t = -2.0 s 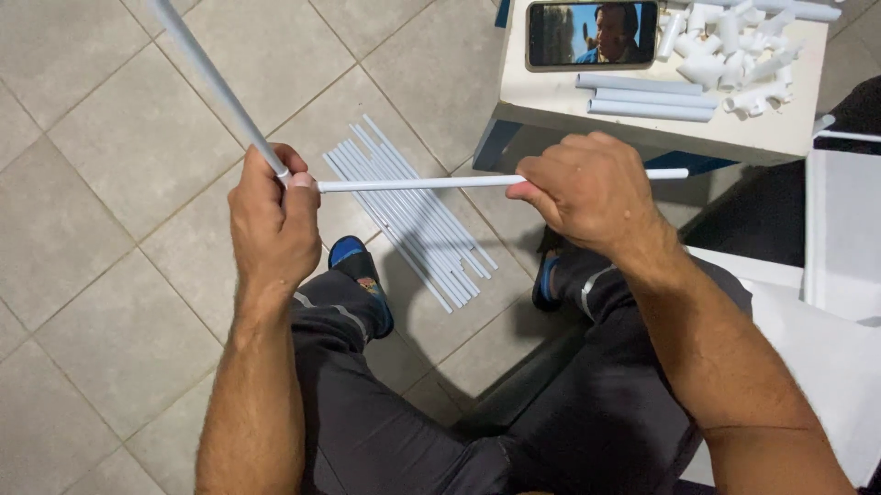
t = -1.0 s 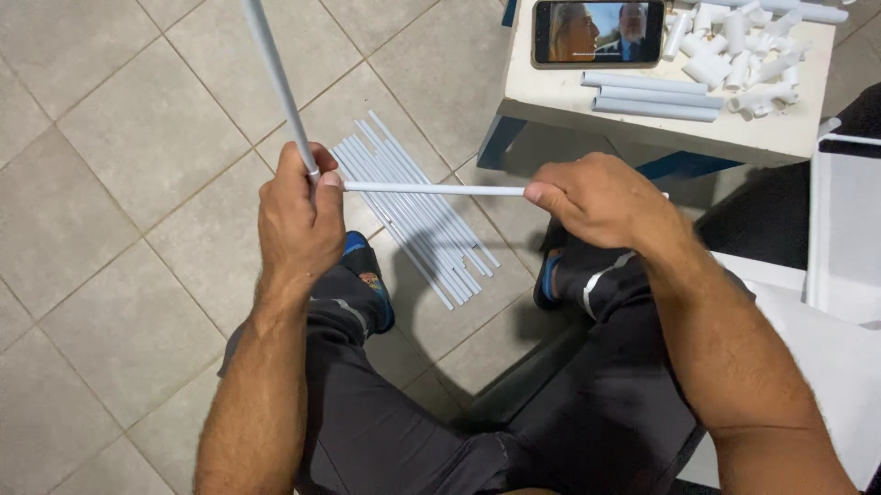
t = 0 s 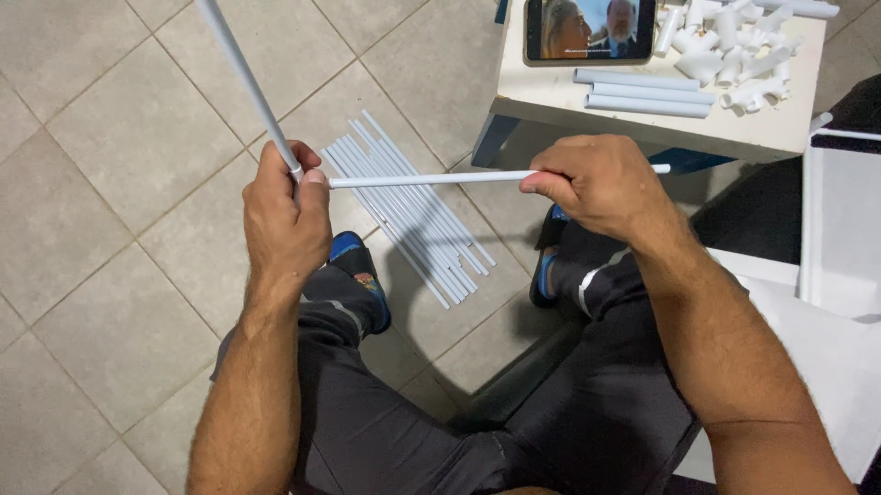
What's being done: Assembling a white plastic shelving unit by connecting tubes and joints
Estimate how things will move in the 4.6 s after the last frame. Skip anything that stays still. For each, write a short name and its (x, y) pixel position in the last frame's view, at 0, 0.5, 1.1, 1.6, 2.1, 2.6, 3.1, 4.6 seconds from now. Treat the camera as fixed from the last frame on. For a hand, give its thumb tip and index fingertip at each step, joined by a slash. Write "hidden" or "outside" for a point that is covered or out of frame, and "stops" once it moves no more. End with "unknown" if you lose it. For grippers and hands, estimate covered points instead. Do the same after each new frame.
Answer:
white plastic tube: (496, 176) (496, 174) (495, 170) (483, 177) (498, 157) (491, 166) (484, 167) (431, 202)
white plastic tube: (244, 76) (243, 79) (239, 77) (243, 79) (225, 83) (230, 86) (216, 82) (180, 76)
white plastic corner joint: (301, 179) (299, 179) (297, 176) (289, 177) (288, 177) (286, 180) (276, 179) (292, 179)
left hand: (314, 180)/(314, 167) (312, 180)/(311, 167) (310, 177)/(310, 166) (299, 175)/(302, 165) (303, 176)/(308, 165) (295, 179)/(303, 170) (289, 178)/(294, 166) (301, 169)/(305, 155)
right hand: (521, 177)/(529, 177) (521, 176)/(535, 180) (524, 169)/(529, 174) (520, 164)/(527, 176) (532, 157)/(551, 148) (543, 169)/(550, 159) (536, 161)/(543, 154) (433, 225)/(440, 218)

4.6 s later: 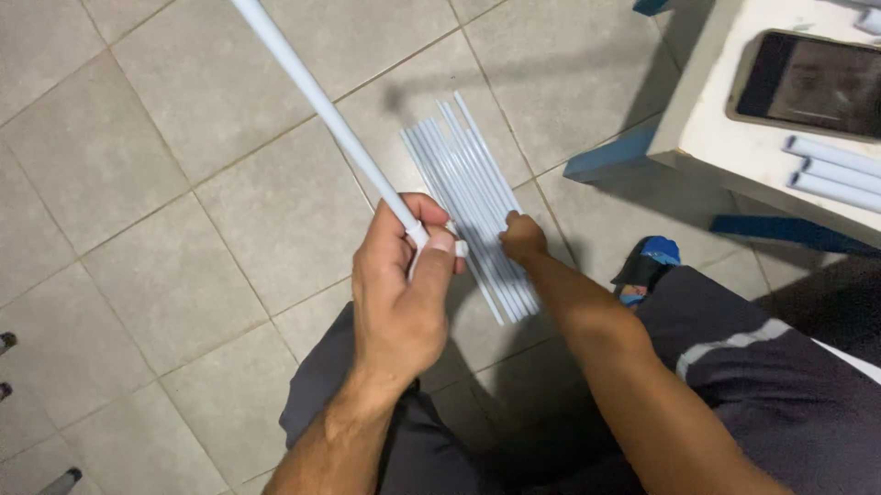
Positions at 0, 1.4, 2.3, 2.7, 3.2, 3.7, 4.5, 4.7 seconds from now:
white plastic tube: hidden (482, 324) (512, 301) (517, 285) (506, 293) (526, 313) (537, 294) (520, 283)
white plastic tube: (314, 96) outside (509, 316) (348, 335) (336, 323) hidden hidden hidden
white plastic corner joint: (425, 246) hidden hidden (375, 363) (375, 360) hidden hidden hidden
white plastic corner joint: hidden (379, 295) (285, 310) (263, 316) (237, 305) (336, 343) (367, 320) (303, 298)
left hand: (440, 237)/(445, 216) (411, 294)/(377, 196) (317, 264)/(320, 260) (278, 270)/(288, 271) (255, 272)/(258, 248) (373, 340)/(354, 285) (421, 338)/(386, 261) (345, 277)/(322, 239)
right hand: (501, 233)/(509, 225) (511, 390)/(512, 363) (609, 354)/(652, 385) (620, 348)/(653, 346) (606, 363)/(668, 372) (617, 361)/(621, 388) (640, 363)/(661, 399) (607, 361)/(642, 356)

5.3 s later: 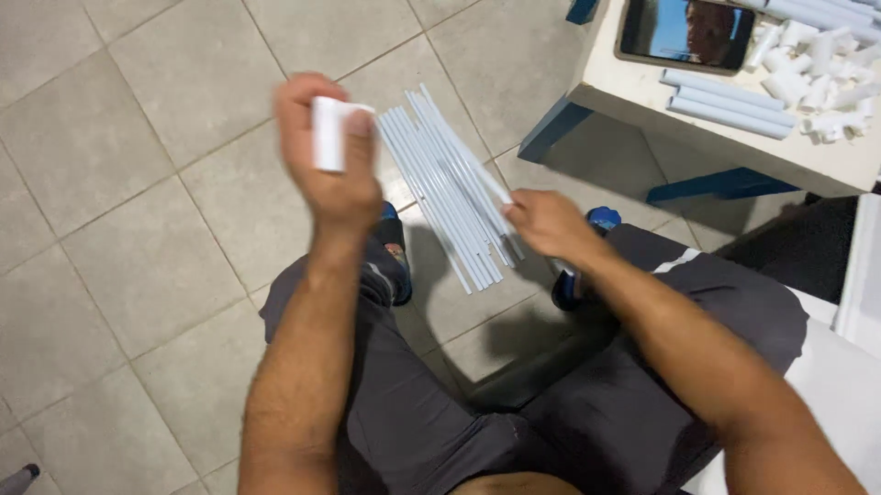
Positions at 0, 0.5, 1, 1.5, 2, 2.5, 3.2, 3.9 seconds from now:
white plastic tube: (496, 190) (467, 173) (466, 170) (514, 140) stops
white plastic tube: hidden hidden (431, 171) (387, 168) (357, 168) (426, 159) (456, 197) (457, 189)
white plastic corner joint: hidden hidden (341, 152) (235, 153) (199, 159) (275, 137) (336, 192) (311, 189)
white plastic corner joint: (332, 131) (370, 120) (547, 215) (545, 205) (527, 186) (601, 197) (636, 218) (647, 196)
left hand: (359, 109)/(344, 101) (389, 103)/(376, 92) (554, 190)/(556, 179) (532, 193)/(553, 180) (512, 186)/(515, 181) (579, 185)/(562, 186) (598, 183)/(565, 203) (602, 182)/(571, 191)
right hand: (503, 206)/(513, 227) (478, 227)/(482, 225) (465, 203)/(472, 196) (530, 165)/(523, 169) (558, 174)/(545, 168) (566, 198)/(588, 173) (613, 205)/(607, 185) (604, 196)/(631, 184)

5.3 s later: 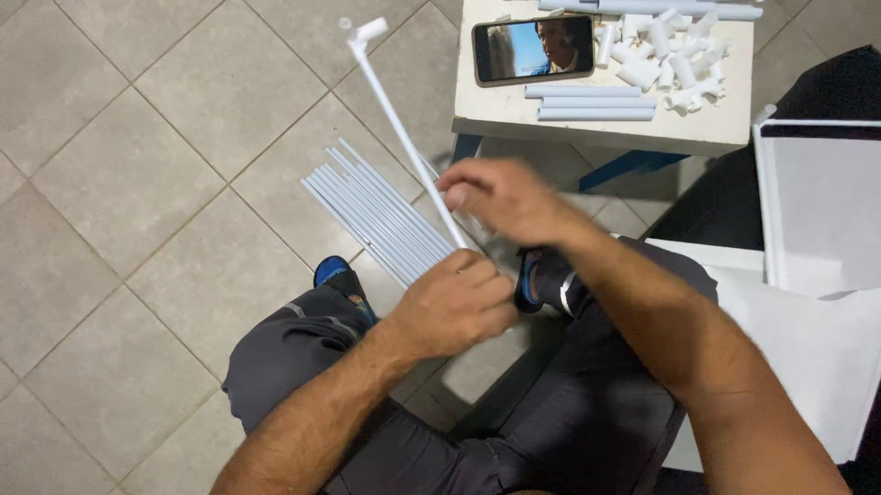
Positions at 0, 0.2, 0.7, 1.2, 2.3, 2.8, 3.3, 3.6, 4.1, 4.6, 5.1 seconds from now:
white plastic tube: (427, 179) (382, 188) (403, 165) (253, 238) (292, 248) (270, 229) (344, 235) (352, 234) (376, 212) (388, 257) (425, 217)
white plastic corner joint: (363, 34) (272, 39) (335, 21) (375, 157) (466, 230) (558, 126) (757, 21) (721, 31) hidden hidden hidden
left hand: (523, 323)/(501, 314) (531, 330)/(509, 336) (407, 208)/(395, 182) (378, 184)/(386, 171) (453, 231)/(431, 245) (397, 204)/(343, 238) (422, 258)/(422, 251) (427, 263)/(429, 252) (446, 279)/(464, 273) (503, 314)/(492, 316) (476, 340)/(478, 340)
right hand: (447, 186)/(437, 188) (430, 232)/(409, 203) (427, 237)/(427, 224) (426, 220)/(419, 204) (437, 256)/(462, 236) (511, 150)/(540, 113) (750, 29)/(761, 1) (710, 21)/(725, 7) (699, 15)/(696, 8) (405, 232)/(413, 245) (455, 246)/(459, 234)

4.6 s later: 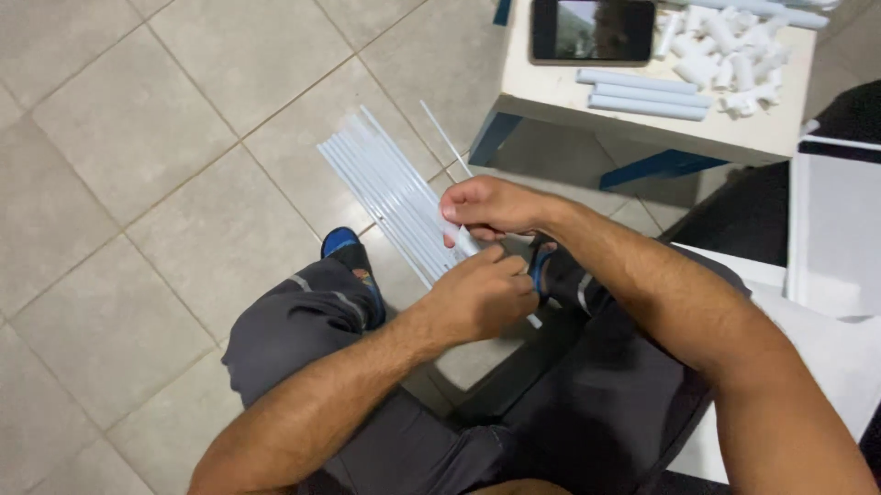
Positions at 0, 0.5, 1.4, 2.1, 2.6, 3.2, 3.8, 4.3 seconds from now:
white plastic tube: (458, 234) (453, 197) hidden (455, 133) stops
white plastic tube: hidden hidden outside outside outside (715, 49) (400, 193) (346, 190)
white plastic corner joint: hidden hidden outside outside outside outside (508, 151) (516, 176)
white plastic corner joint: hidden hidden outside outside outside (634, 79) (337, 232) (188, 157)
left hand: (531, 304)/(519, 305) (496, 327)/(496, 328) (486, 308)/(497, 296) (487, 293)/(490, 254) (486, 292)/(489, 255) (478, 172)/(478, 155) (457, 181)/(457, 176) (480, 203)/(464, 195)
right hand: (441, 210)/(447, 225) (472, 231)/(477, 219) (427, 113)/(426, 120) outside outside (694, 54)/(686, 50) (504, 222)/(486, 148) (490, 197)/(487, 176)

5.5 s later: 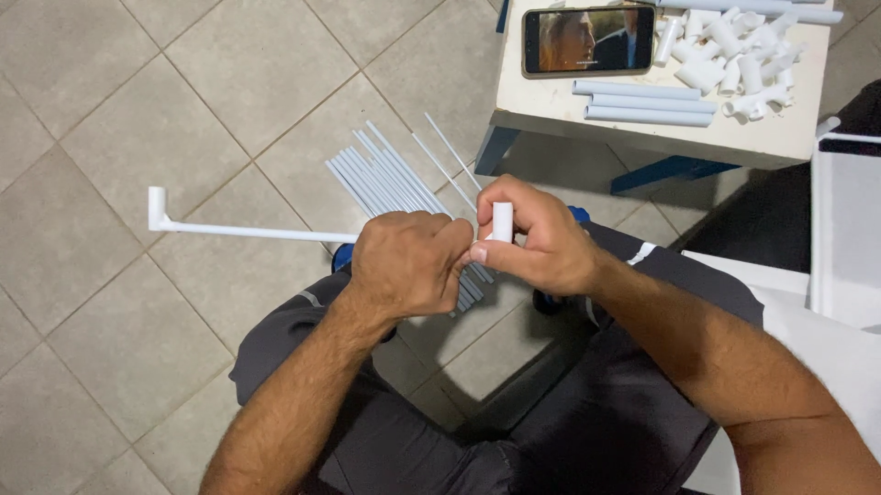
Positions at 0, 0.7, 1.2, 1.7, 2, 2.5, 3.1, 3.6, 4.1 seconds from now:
white plastic tube: (319, 235) (325, 251) (324, 221) (468, 235) (453, 225) (468, 227) (455, 176) (436, 227) (416, 267)
white plastic corner joint: (501, 224) (482, 243) (534, 216) (667, 61) (700, 70) (675, 84) stops
white plastic corner joint: (158, 212) (179, 244) (201, 198) (408, 122) (379, 113) (383, 86) (369, 20) (428, 132) (486, 341)
left hand: (476, 249)/(451, 257) (481, 249)/(452, 252) (449, 238)/(421, 241) (513, 307)/(522, 313) (504, 296)/(518, 299) (553, 331)/(541, 329) (527, 335)/(526, 322) (434, 193)/(443, 169) (419, 180)/(433, 170)
right hand: (475, 251)/(481, 219) (477, 260)/(477, 248) (501, 218)/(513, 215) (646, 78)/(649, 45) (704, 79)/(714, 35) (505, 182)/(492, 181) (470, 228)/(455, 206) (446, 287)/(444, 257) (454, 238)/(446, 217)

